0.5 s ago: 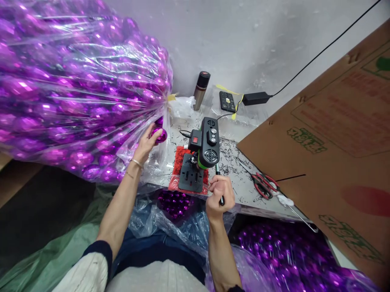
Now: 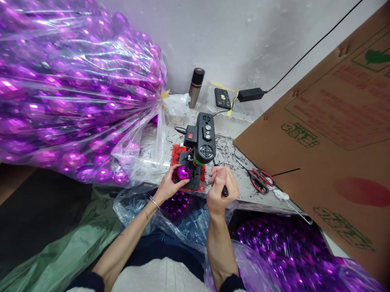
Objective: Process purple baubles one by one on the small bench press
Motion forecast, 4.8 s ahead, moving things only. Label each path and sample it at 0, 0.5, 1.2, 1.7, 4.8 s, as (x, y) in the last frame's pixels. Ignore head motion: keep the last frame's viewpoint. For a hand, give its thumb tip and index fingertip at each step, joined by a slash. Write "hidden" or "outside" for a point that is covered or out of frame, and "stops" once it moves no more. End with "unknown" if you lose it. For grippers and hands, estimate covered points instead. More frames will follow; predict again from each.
purple bauble: (183, 173) (190, 170) (191, 169) (191, 170) hidden
black bench press lever: (222, 183) (220, 186) (210, 189) (209, 189) (220, 182)
large clear sack of purple baubles: (76, 93) (76, 93) (76, 93) (76, 93) outside
left hand: (189, 180)/(182, 167) (195, 178)/(190, 165) (195, 178)/(190, 164) (194, 176)/(191, 164) (44, 132)/(26, 132)
right hand: (219, 171)/(208, 184) (217, 175)/(206, 185) (209, 188)/(199, 190) (209, 188)/(199, 191) (149, 146)/(145, 141)

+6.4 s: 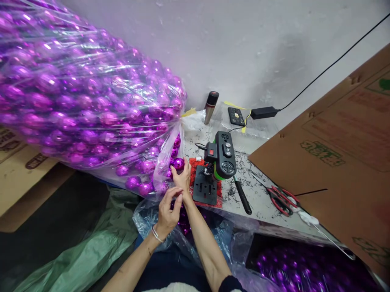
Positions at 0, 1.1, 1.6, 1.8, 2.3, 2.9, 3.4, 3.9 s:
purple bauble: hidden (202, 204) (199, 181) (200, 183) (206, 186) stops
black bench press lever: (243, 198) (243, 198) (243, 198) (243, 198) (243, 198) (233, 204) (230, 205) (226, 206)
left hand: (178, 194)/(181, 189) (207, 213)/(203, 193) (202, 186)/(195, 176) (204, 189)/(198, 176) (209, 193)/(204, 178) stops

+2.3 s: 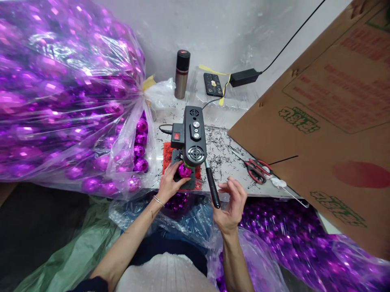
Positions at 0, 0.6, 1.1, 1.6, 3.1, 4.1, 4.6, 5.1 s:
purple bauble: hidden hidden hidden hidden (177, 168) (185, 169) stops
black bench press lever: (213, 187) (205, 193) (204, 194) (200, 194) (214, 191) (212, 191) (205, 192) (203, 191)
left hand: (189, 177)/(182, 162) (190, 177)/(183, 163) (190, 177)/(184, 163) (190, 176)/(184, 162) (183, 173)/(174, 161) (189, 175)/(182, 161) stops
right hand: (213, 195)/(226, 182) (202, 192)/(194, 193) (202, 193)/(194, 193) (199, 192)/(192, 194) (209, 178)/(200, 189) (207, 182)/(198, 190) (203, 189)/(193, 192) (202, 191)/(193, 193)

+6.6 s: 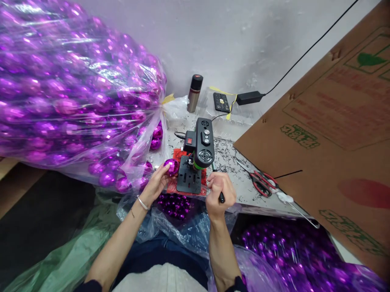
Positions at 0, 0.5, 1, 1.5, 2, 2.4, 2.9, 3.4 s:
purple bauble: (171, 167) (183, 171) (193, 174) stops
black bench press lever: (219, 188) (220, 188) (223, 187) (220, 188) (212, 193) (211, 194) (211, 193) (219, 189)
left hand: (172, 166)/(172, 165) (187, 173)/(182, 165) (193, 179)/(189, 168) stops
right hand: (216, 179)/(207, 189) (216, 178)/(208, 188) (218, 176)/(208, 184) (215, 179)/(207, 188) (211, 190)/(201, 193) (210, 192)/(200, 194) (209, 192)/(201, 194) (217, 181)/(206, 189)

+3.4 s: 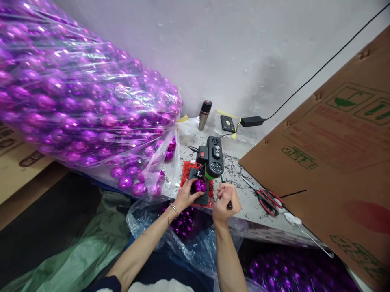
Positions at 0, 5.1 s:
left hand: (201, 193)/(197, 181) (135, 206)/(138, 207)
right hand: (226, 190)/(216, 197) (205, 243)/(206, 239)

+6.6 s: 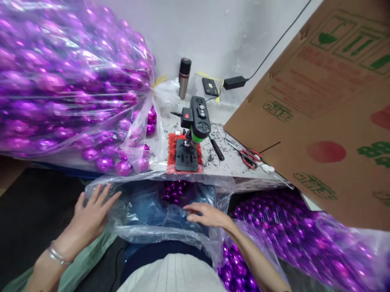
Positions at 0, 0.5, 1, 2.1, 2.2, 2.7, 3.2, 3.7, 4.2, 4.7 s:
purple bauble: hidden (151, 109) (152, 111) (187, 149) (188, 149) (189, 151) (189, 150) (189, 151) (188, 151) (175, 187)
black bench press lever: (217, 149) (217, 149) (217, 149) (217, 149) (217, 149) (217, 149) (208, 159) (208, 162) (207, 161) (212, 158)
clear plastic bag with a few baubles: (161, 209) (164, 201) stops
left hand: (107, 211)/(119, 194) (155, 129)/(159, 121) (156, 120)/(152, 114) (187, 159)/(181, 149) (189, 160)/(184, 149) (191, 162)/(185, 150) (192, 162)/(186, 151) (192, 162)/(187, 151) (193, 162)/(187, 149) (163, 153)/(164, 145)
right hand: (185, 224)/(182, 212) (149, 206)/(145, 201) (160, 216)/(155, 212) (171, 211)/(168, 208) (173, 210)/(169, 207) (205, 162)/(218, 146) (207, 160)/(200, 166) (207, 162)/(199, 166) (207, 159)/(200, 166) (212, 150)/(204, 162)

